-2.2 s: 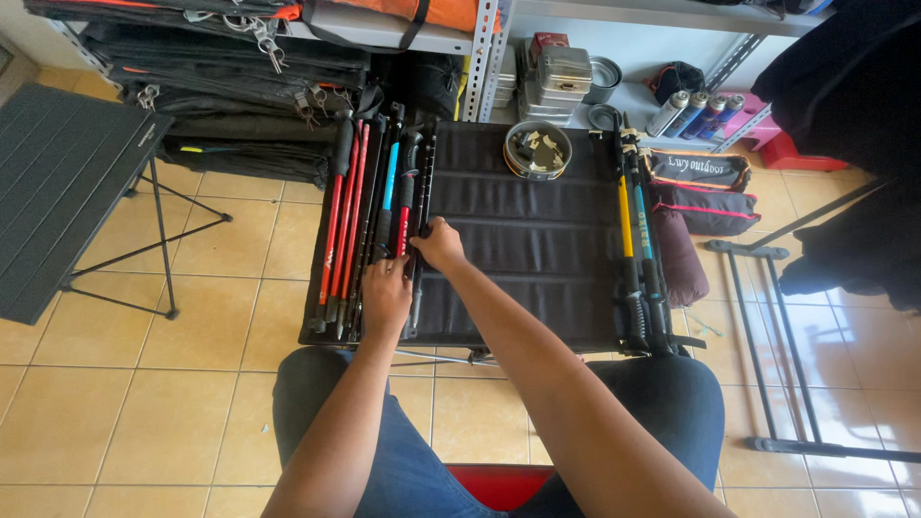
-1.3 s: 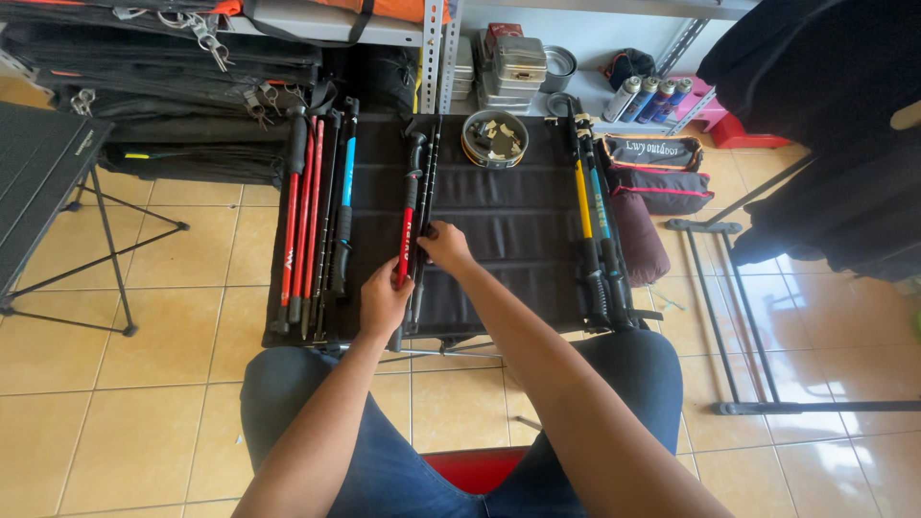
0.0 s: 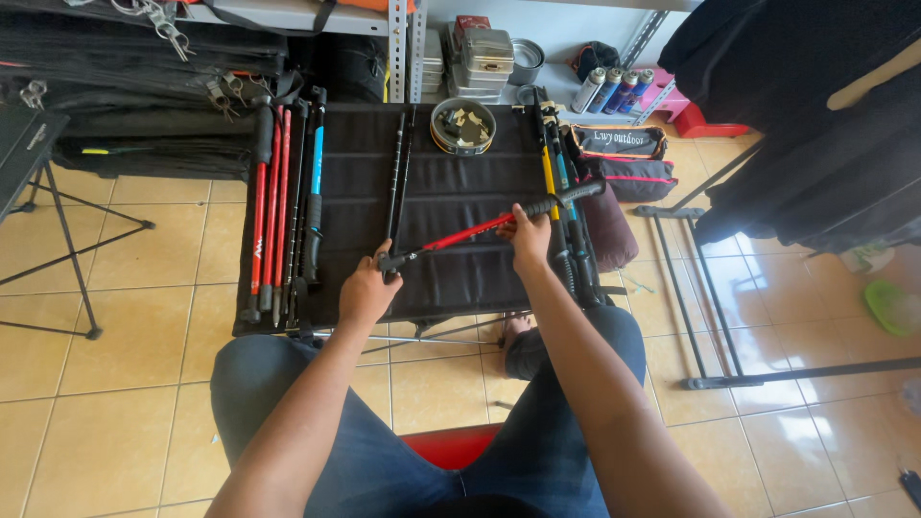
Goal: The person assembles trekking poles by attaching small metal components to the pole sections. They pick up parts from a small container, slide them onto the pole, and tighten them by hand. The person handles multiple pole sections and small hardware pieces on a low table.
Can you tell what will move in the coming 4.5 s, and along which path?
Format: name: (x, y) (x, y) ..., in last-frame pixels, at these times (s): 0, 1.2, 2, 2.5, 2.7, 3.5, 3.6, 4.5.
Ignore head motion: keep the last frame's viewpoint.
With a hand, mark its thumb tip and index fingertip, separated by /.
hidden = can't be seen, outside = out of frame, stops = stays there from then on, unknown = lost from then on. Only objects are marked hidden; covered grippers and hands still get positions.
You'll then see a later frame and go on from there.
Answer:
red trekking pole section with black grip: (489, 226) (494, 240) (494, 245) (498, 245) (500, 244) (493, 242) stops
left hand: (399, 277)/(388, 243) (393, 254)/(383, 244) (392, 261)/(389, 246) (391, 257)/(386, 244) (391, 257)/(387, 244) (387, 253)/(385, 236) stops
right hand: (517, 203)/(524, 210) (526, 229)/(532, 237) (469, 257)/(469, 232) (443, 253)/(439, 241) (443, 254)/(439, 243) (467, 180)/(468, 176) (470, 166)/(471, 163) (469, 143)/(473, 139)

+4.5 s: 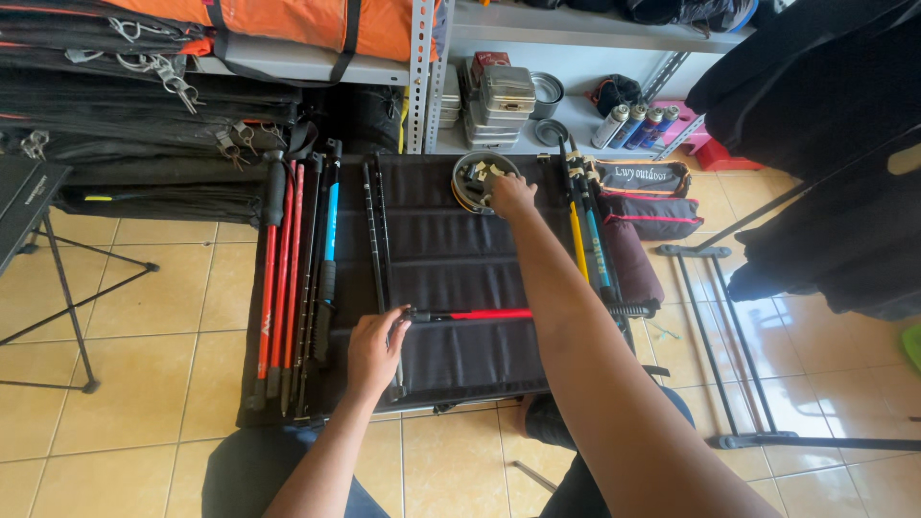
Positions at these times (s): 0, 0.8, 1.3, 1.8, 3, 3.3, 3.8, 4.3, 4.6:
small cream clamp lever with bolt: hidden hidden hidden hidden hidden hidden (486, 188) (457, 312) (444, 352)
right hand: (493, 194)/(497, 188) (482, 183)/(479, 181) (500, 198)/(502, 198) (490, 175)/(497, 179) (479, 195)/(486, 195) (469, 197)/(476, 192) (480, 196)/(486, 196) (447, 325)/(442, 316) (437, 355)/(441, 355)

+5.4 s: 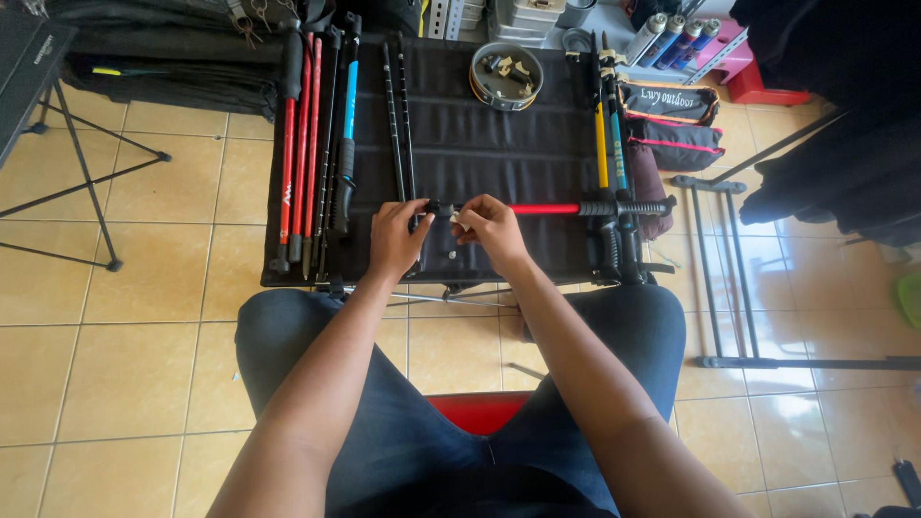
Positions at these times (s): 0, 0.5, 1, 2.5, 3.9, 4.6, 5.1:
small cream clamp lever with bolt: (456, 219) (448, 218) (446, 216) (443, 218) stops
right hand: (459, 217)/(460, 212) (441, 222)/(447, 209) (442, 221)/(442, 215) (445, 220)/(443, 215) (442, 226)/(441, 218) (453, 221)/(454, 207) (447, 259)/(457, 247)

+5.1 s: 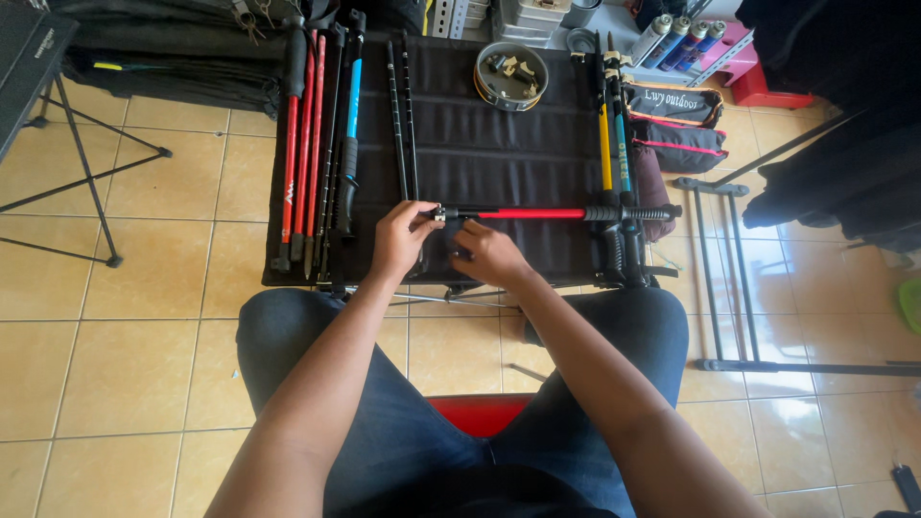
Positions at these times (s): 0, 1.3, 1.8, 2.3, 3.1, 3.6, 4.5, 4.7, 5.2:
small metal thumb nut: (456, 255) (441, 205) stops
right hand: (449, 260)/(460, 248) (443, 204)/(437, 198) (441, 206)/(438, 199) (445, 203)/(444, 198) (438, 200)/(448, 202) (440, 190)/(446, 205) (440, 189)/(444, 200) (443, 187)/(441, 194) (441, 191)/(438, 190)

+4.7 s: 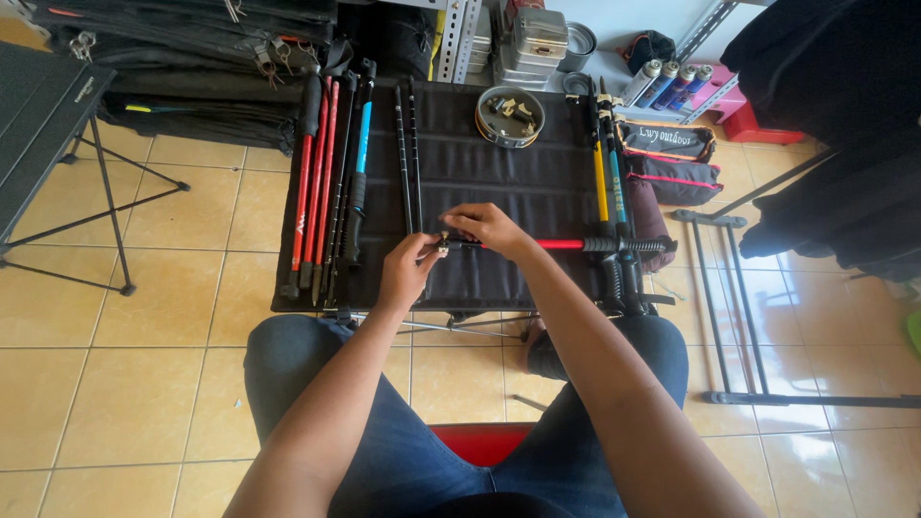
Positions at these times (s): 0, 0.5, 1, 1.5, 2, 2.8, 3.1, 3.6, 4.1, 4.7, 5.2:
right hand: (447, 218)/(445, 225) (445, 222)/(442, 221) (445, 223)/(440, 223) (444, 227)/(441, 223) (442, 230)/(441, 230) (439, 235)/(442, 232) stops

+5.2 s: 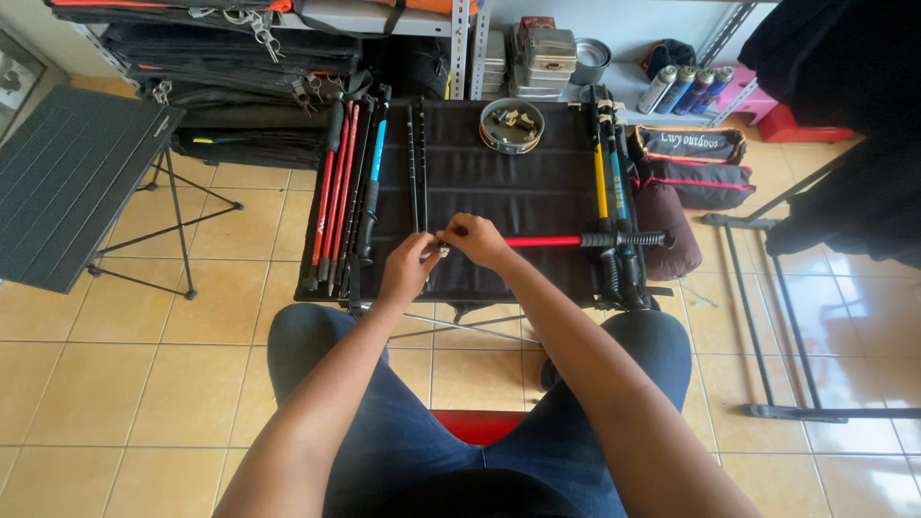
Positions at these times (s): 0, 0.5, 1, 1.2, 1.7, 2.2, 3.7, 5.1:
red trekking pole section with black grip: (550, 240) (553, 236) (554, 238) (553, 239) (553, 237) (554, 238) (558, 232) (577, 204)
black pole section with end clamp: (413, 194) (413, 194) (413, 194) (413, 194) (413, 194) (413, 194) (413, 198) (348, 213)
small cream clamp lever with bolt: (442, 250) (442, 242) (443, 245) (443, 246) (442, 245) (442, 244) (447, 233) (465, 193)
small metal thumb nut: (442, 235) (444, 228) (443, 230) (444, 230) (442, 230) (443, 230) (448, 220) (469, 176)
left hand: (444, 255)/(441, 244) (441, 245)/(439, 233) (444, 248)/(439, 237) (442, 249)/(438, 237) (443, 248)/(438, 237) (442, 247)/(439, 235) (420, 228)/(407, 213) (332, 228)/(347, 210)
right hand: (439, 236)/(446, 235) (443, 219)/(447, 227) (442, 227)/(447, 230) (442, 229)/(447, 231) (441, 229)/(446, 230) (443, 227)/(447, 230) (472, 230)/(471, 221) (490, 195)/(487, 183)

